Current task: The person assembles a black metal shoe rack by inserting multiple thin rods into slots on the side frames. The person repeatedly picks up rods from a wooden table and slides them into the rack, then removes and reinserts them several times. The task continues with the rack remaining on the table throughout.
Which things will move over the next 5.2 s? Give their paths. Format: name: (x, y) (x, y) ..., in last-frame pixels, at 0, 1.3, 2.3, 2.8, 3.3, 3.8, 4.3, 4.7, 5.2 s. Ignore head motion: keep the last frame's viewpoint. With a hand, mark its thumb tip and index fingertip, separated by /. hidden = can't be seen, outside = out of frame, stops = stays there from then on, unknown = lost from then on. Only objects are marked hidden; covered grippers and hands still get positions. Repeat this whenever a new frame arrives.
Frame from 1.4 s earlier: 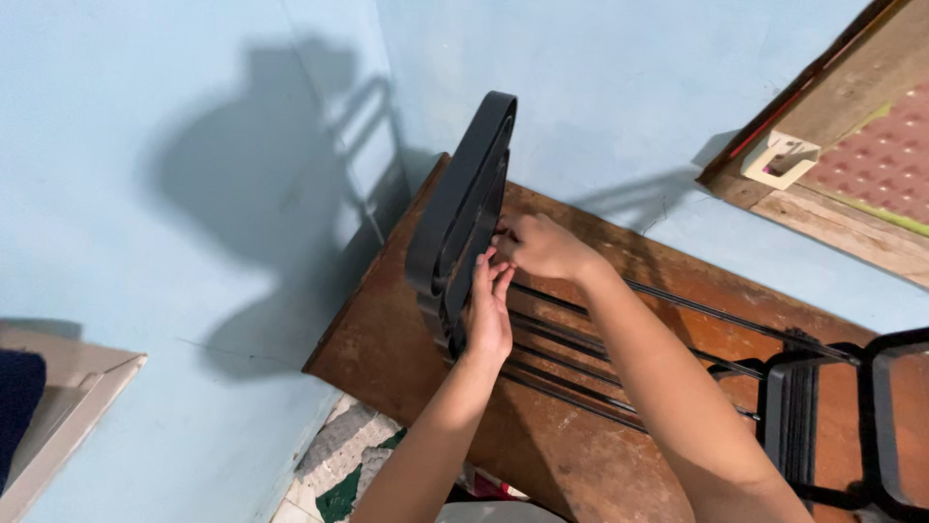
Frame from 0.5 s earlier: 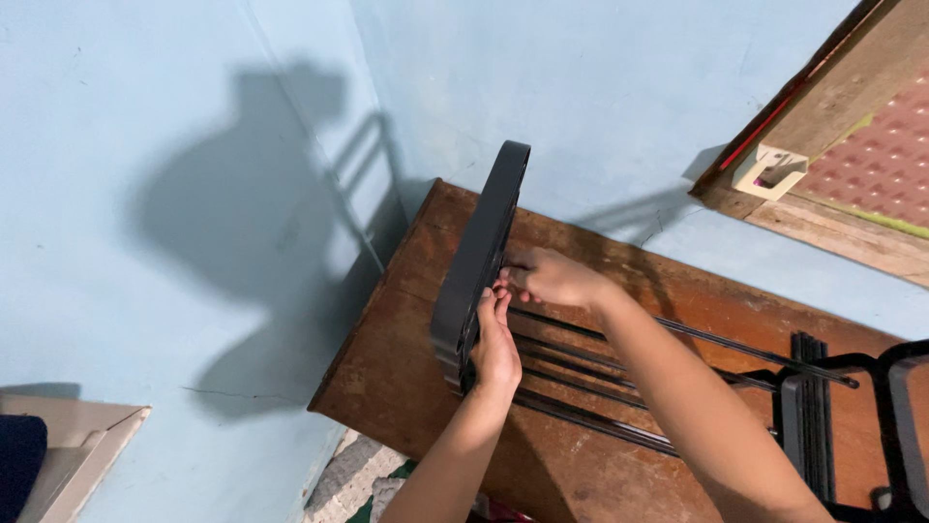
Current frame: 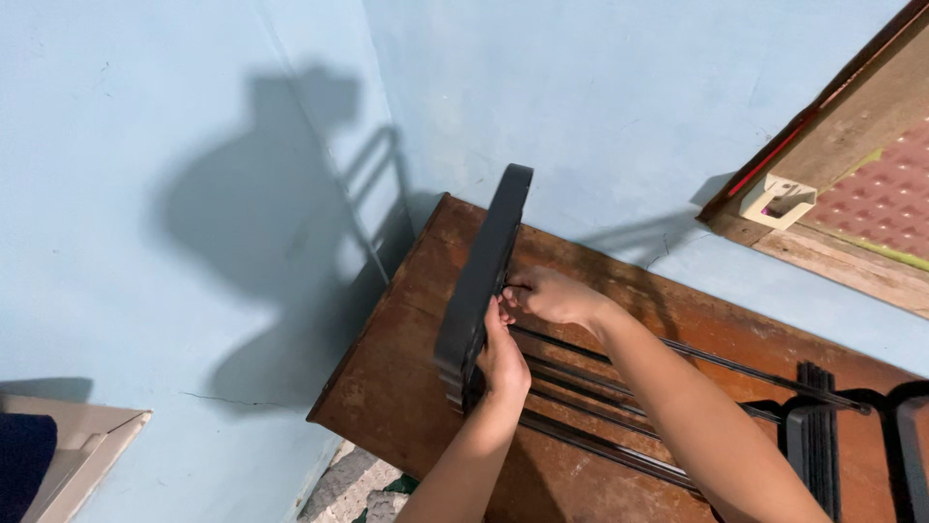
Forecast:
thin black metal rod: (688, 350) (689, 371) (698, 401) (676, 408) (696, 504) outside outside outside outside
left hand: (488, 299)/(500, 294) (488, 306)/(498, 302) (483, 302)/(499, 296) (532, 350)/(558, 350) (641, 507)/(659, 494) outside outside outside outside
right hand: (506, 294)/(506, 307) (511, 296)/(515, 318) (529, 306)/(525, 314) (531, 396)/(527, 377) outside outside outside outside outside

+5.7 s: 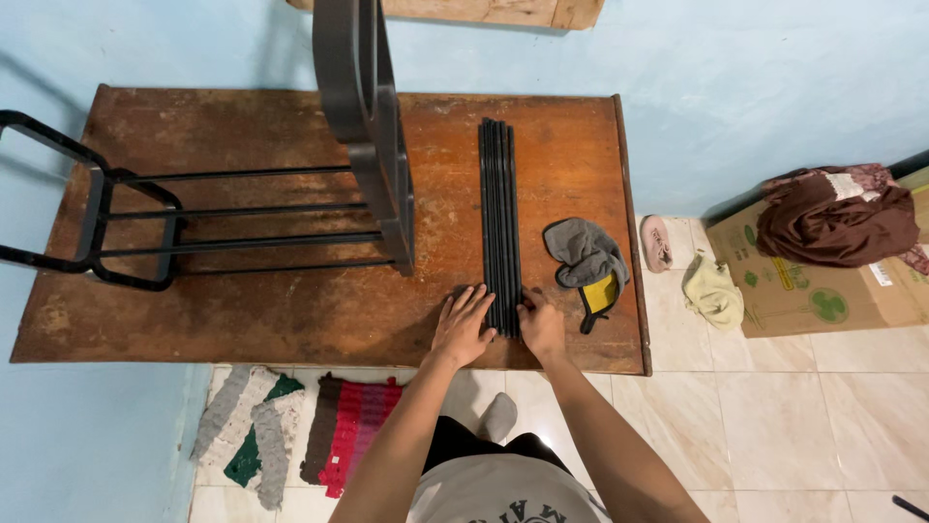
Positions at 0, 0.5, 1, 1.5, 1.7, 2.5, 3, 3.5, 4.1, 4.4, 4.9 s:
thin black metal rod: (239, 243) (239, 243) (239, 243) (243, 241) (246, 237) (210, 229) (207, 230) (234, 237) (217, 236) (228, 235) (250, 244)
left hand: (495, 329)/(491, 292) (433, 329)/(440, 309) (324, 293)/(337, 281) (346, 243)/(353, 219) (349, 242)/(358, 228) (223, 258)/(224, 239) (65, 272)/(42, 253) (99, 260)/(92, 255) (118, 258)/(113, 262) (113, 261)/(109, 253) (95, 262)/(96, 252)
right hand: (522, 306)/(524, 290) (502, 311)/(499, 302) (394, 289)/(396, 281) (384, 265)/(414, 248) (383, 258)/(401, 246) (267, 252)/(265, 248) (96, 240)/(112, 227) (112, 246)/(127, 250) (112, 249)/(116, 234) (120, 248)/(135, 242) (140, 249)/(148, 258)

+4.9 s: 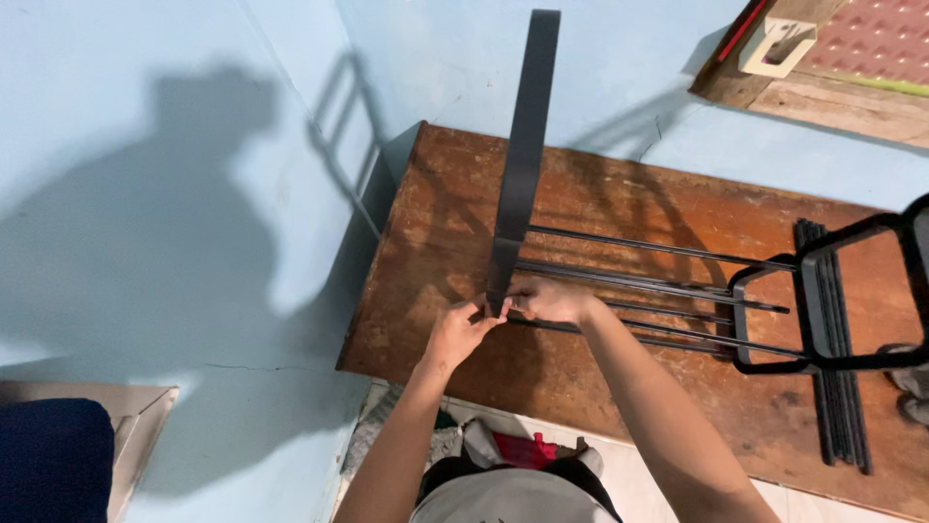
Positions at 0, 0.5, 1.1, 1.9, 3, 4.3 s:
thin black metal rod: (653, 327) (648, 334) (612, 364) (871, 500) (887, 354) outside
bundle of black metal rods: (830, 341) (830, 341) (830, 341) (830, 341) (830, 341) (873, 338)
left hand: (502, 315)/(499, 304) (500, 312)/(491, 301) (570, 382)/(572, 363) (893, 522)/(891, 508) (855, 431)/(850, 386) (890, 446)/(886, 414)
right hand: (510, 301)/(504, 308) (516, 313)/(518, 299) (528, 374)/(526, 353) outside (887, 410)/(895, 400) outside

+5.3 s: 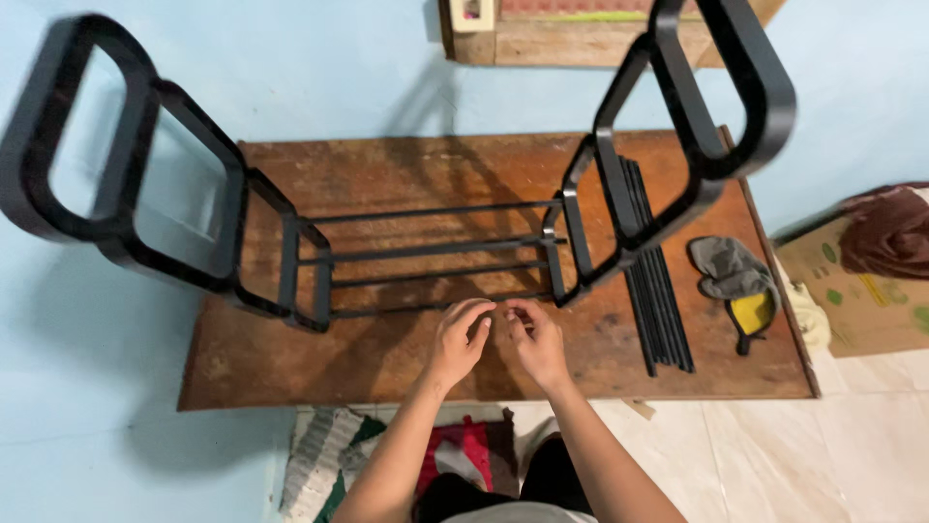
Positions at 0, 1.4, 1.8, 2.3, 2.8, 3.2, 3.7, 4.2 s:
thin black metal rod: (433, 251) (435, 247) (433, 247) (433, 264) (389, 266) (424, 303) (572, 345) (715, 360)
left hand: (487, 318)/(491, 304) (287, 283)/(308, 264) (286, 284)/(306, 265) (294, 279)/(314, 261) (322, 267)/(341, 244) (424, 298)/(431, 284) (574, 342)/(582, 333) (703, 396)/(707, 379)
right hand: (513, 316)/(511, 302) (293, 263)/(306, 273) (298, 268)/(299, 266) (301, 268)/(304, 267) (313, 240)/(318, 249) (387, 231)/(382, 223) (552, 393)/(556, 378) (677, 435)/(673, 429)

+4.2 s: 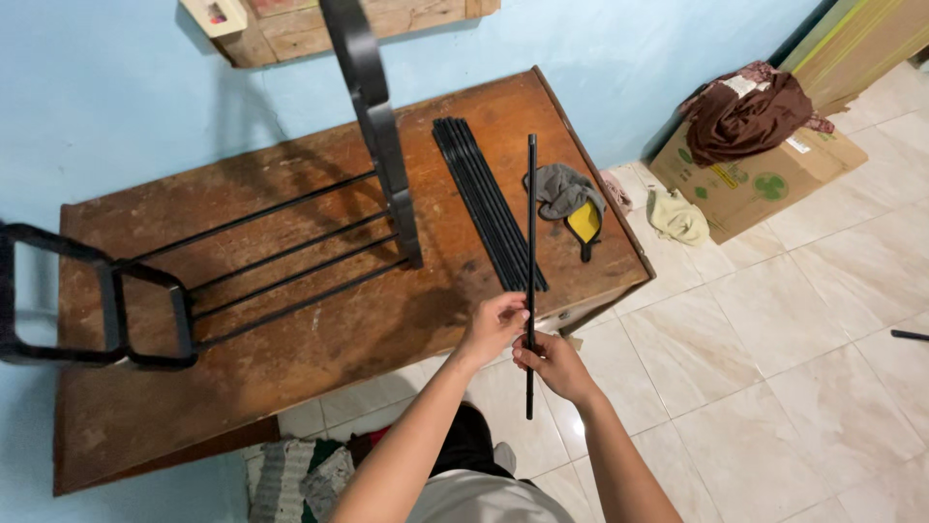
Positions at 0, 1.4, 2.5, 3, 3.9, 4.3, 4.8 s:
thin black metal rod: (531, 276) (509, 192) (508, 184) (513, 183) hidden hidden hidden
thin black metal rod: (254, 216) (254, 216) (254, 216) (254, 216) (254, 216) (254, 216) (230, 219)
left hand: (525, 310)/(527, 295) (514, 272)/(496, 236) (521, 293)/(517, 264) (519, 298)/(501, 263) (322, 300)/(324, 285) (297, 251)/(300, 238) (311, 205)/(312, 188)
right hand: (517, 353)/(516, 349) (532, 244)/(533, 227) (541, 283)/(531, 255) (542, 278)/(540, 246) (342, 273)/(342, 258) (321, 244)/(325, 226) (329, 215)/(334, 177)

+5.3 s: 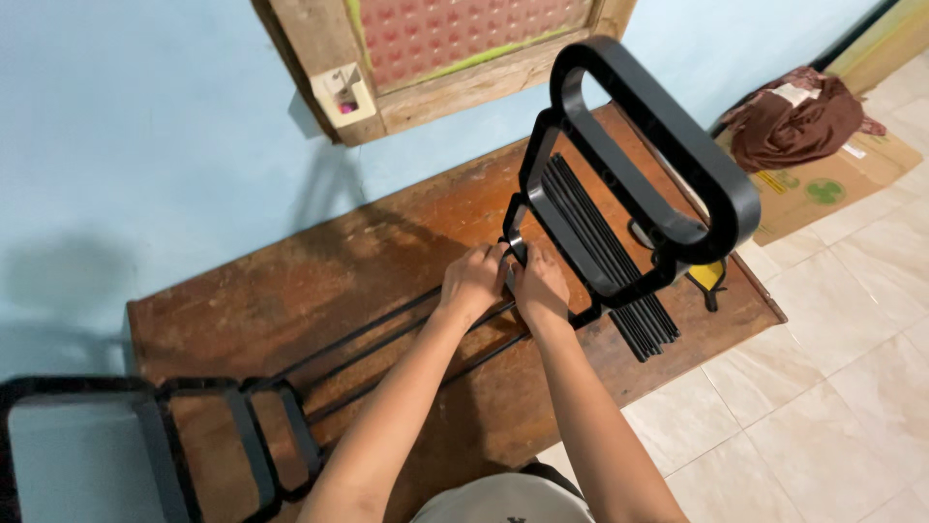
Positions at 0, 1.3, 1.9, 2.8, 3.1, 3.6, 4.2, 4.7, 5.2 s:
thin black metal rod: (380, 323) (382, 325) (384, 327) (384, 325) (378, 330) (390, 325) (401, 325) (405, 334) (437, 345)
left hand: (504, 261)/(500, 243) (508, 257)/(501, 252) (510, 259)/(501, 255) (507, 254)/(504, 268) (504, 254)/(501, 264) (505, 274)/(511, 272) (483, 307)/(489, 284) (459, 332)/(477, 312) (482, 389)/(499, 376)
right hand: (517, 265)/(532, 244) (515, 272)/(512, 262) (530, 265)/(520, 262) (533, 258)/(524, 257) (532, 261)/(524, 257) (536, 260)/(522, 262) (527, 285)/(522, 284) (547, 299)/(517, 293) (527, 403)/(510, 374)

